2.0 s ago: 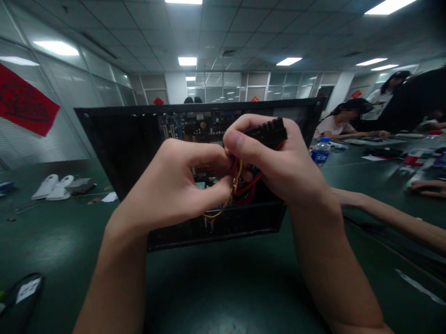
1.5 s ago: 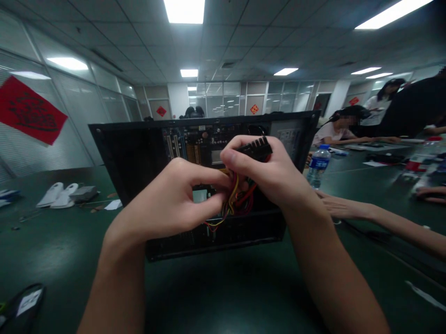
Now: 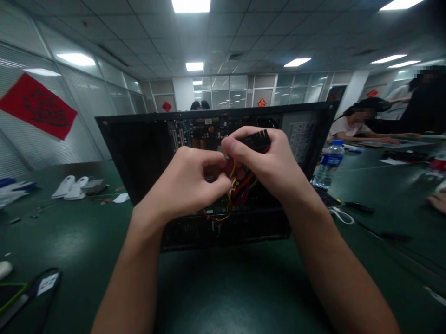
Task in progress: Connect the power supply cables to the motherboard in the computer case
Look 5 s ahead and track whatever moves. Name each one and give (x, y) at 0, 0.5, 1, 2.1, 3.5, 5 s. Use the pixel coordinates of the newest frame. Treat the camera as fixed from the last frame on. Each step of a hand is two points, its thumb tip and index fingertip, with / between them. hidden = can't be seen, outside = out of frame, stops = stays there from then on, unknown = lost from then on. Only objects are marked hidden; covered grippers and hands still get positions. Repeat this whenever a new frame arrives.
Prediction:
multicolored power cable bundle with black connector: (242, 180) (233, 171) (238, 180) (234, 187) (246, 173) (228, 183)
left hand: (223, 178)/(224, 186) (217, 149)/(222, 148) (227, 159)/(231, 158) (226, 165)/(232, 164) (238, 162)/(239, 173) (226, 163)/(223, 171)
right hand: (216, 141)/(224, 153) (229, 137)/(234, 146) (237, 150)/(231, 154) (229, 152)/(226, 162) (274, 104)/(239, 146) (221, 154)/(238, 168)

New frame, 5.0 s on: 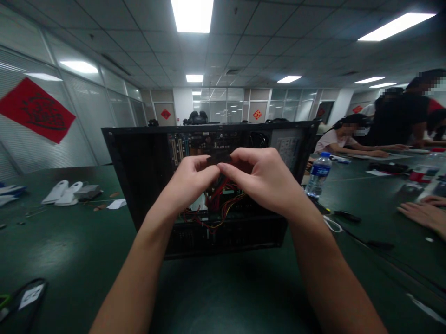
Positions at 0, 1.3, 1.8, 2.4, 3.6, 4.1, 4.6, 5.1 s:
multicolored power cable bundle with black connector: (223, 192) (212, 181) (218, 183) (220, 183) (224, 193) (223, 194) stops
left hand: (222, 173)/(219, 180) (214, 175)/(198, 173) (212, 165)/(210, 173) (220, 169)/(215, 174) (221, 199)/(222, 156) (217, 195)/(216, 164) (217, 195)/(215, 165) (215, 194)/(212, 166)
right hand: (217, 166)/(232, 178) (218, 155)/(234, 171) (219, 149)/(232, 166) (217, 149)/(227, 166) (212, 175)/(218, 181) (205, 178)/(211, 184) (205, 186)/(206, 188) (205, 187)/(208, 191)

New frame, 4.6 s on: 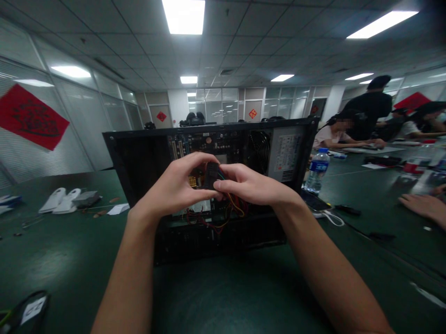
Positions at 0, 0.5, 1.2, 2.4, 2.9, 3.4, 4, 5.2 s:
left hand: (223, 195)/(219, 165) (221, 195)/(216, 167) (219, 196)/(214, 168) (219, 197)/(212, 170) (216, 196)/(211, 171) (217, 198)/(212, 172) (219, 198)/(213, 172) (222, 198)/(216, 173)
right hand: (210, 187)/(211, 189) (210, 188)/(213, 191) (208, 189)/(212, 192) (208, 191)/(213, 195) (199, 194)/(208, 194) (200, 189)/(211, 194) (202, 190)/(215, 196) (210, 193)/(212, 195)

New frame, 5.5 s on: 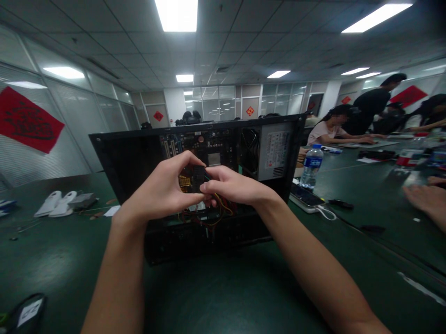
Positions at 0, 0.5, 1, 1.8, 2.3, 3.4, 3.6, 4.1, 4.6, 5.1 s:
multicolored power cable bundle with black connector: (217, 198) (216, 198) (217, 194) (218, 208) (223, 196) (218, 207) stops
left hand: (211, 196)/(204, 173) (210, 197)/(202, 172) (214, 199)/(206, 175) (204, 197)/(203, 177) (208, 186)/(208, 181) (213, 200)/(203, 209) (212, 201)/(204, 210) (211, 198)/(209, 205) stops
right hand: (200, 191)/(202, 193) (196, 190)/(200, 193) (207, 179)/(209, 188) (204, 193)/(195, 193) (213, 178)/(208, 177) (217, 193)/(217, 192) stops

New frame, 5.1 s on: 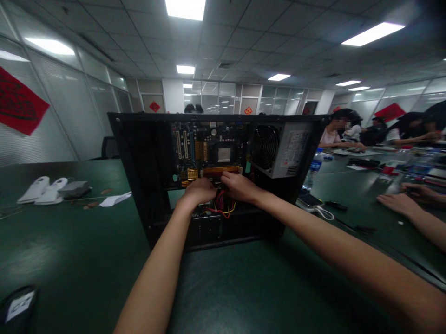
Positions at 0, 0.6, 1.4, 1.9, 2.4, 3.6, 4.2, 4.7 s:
left hand: (218, 190)/(213, 197) (219, 191)/(213, 198) (217, 183)/(210, 187) (218, 184)/(213, 188) (218, 183)/(213, 188) (219, 183)/(213, 189) (222, 182)/(216, 181) (225, 189)/(223, 187)
right hand: (225, 189)/(223, 185) (224, 187)/(222, 185) (224, 188)/(222, 183) (232, 183)/(229, 184) (233, 183)/(232, 184) (237, 181)/(233, 181) (233, 181)/(231, 182) (229, 184)/(227, 184)

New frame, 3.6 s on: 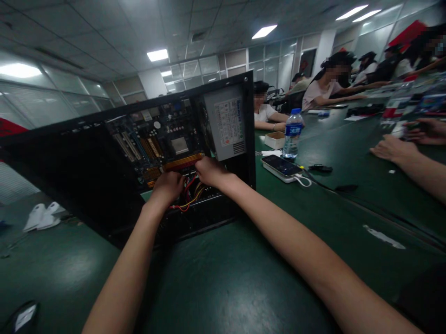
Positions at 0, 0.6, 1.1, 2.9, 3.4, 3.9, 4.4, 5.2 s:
multicolored power cable bundle with black connector: (190, 189) (191, 192) (190, 202) (197, 199) (198, 192) (190, 190) (180, 193) (160, 180)
left hand: (184, 178)/(183, 184) (185, 177)/(182, 176) (189, 183)/(191, 180) (187, 201)/(187, 205) (180, 189)/(188, 183) (171, 194)/(183, 189) (161, 201)/(167, 202) (154, 169)/(156, 175)
right hand: (200, 172)/(199, 172) (195, 173)/(197, 174) (187, 178)/(187, 179) (197, 201)/(210, 201) (199, 196)/(209, 197) (190, 190)/(202, 194) (176, 167)/(180, 163) (154, 188)/(144, 166)

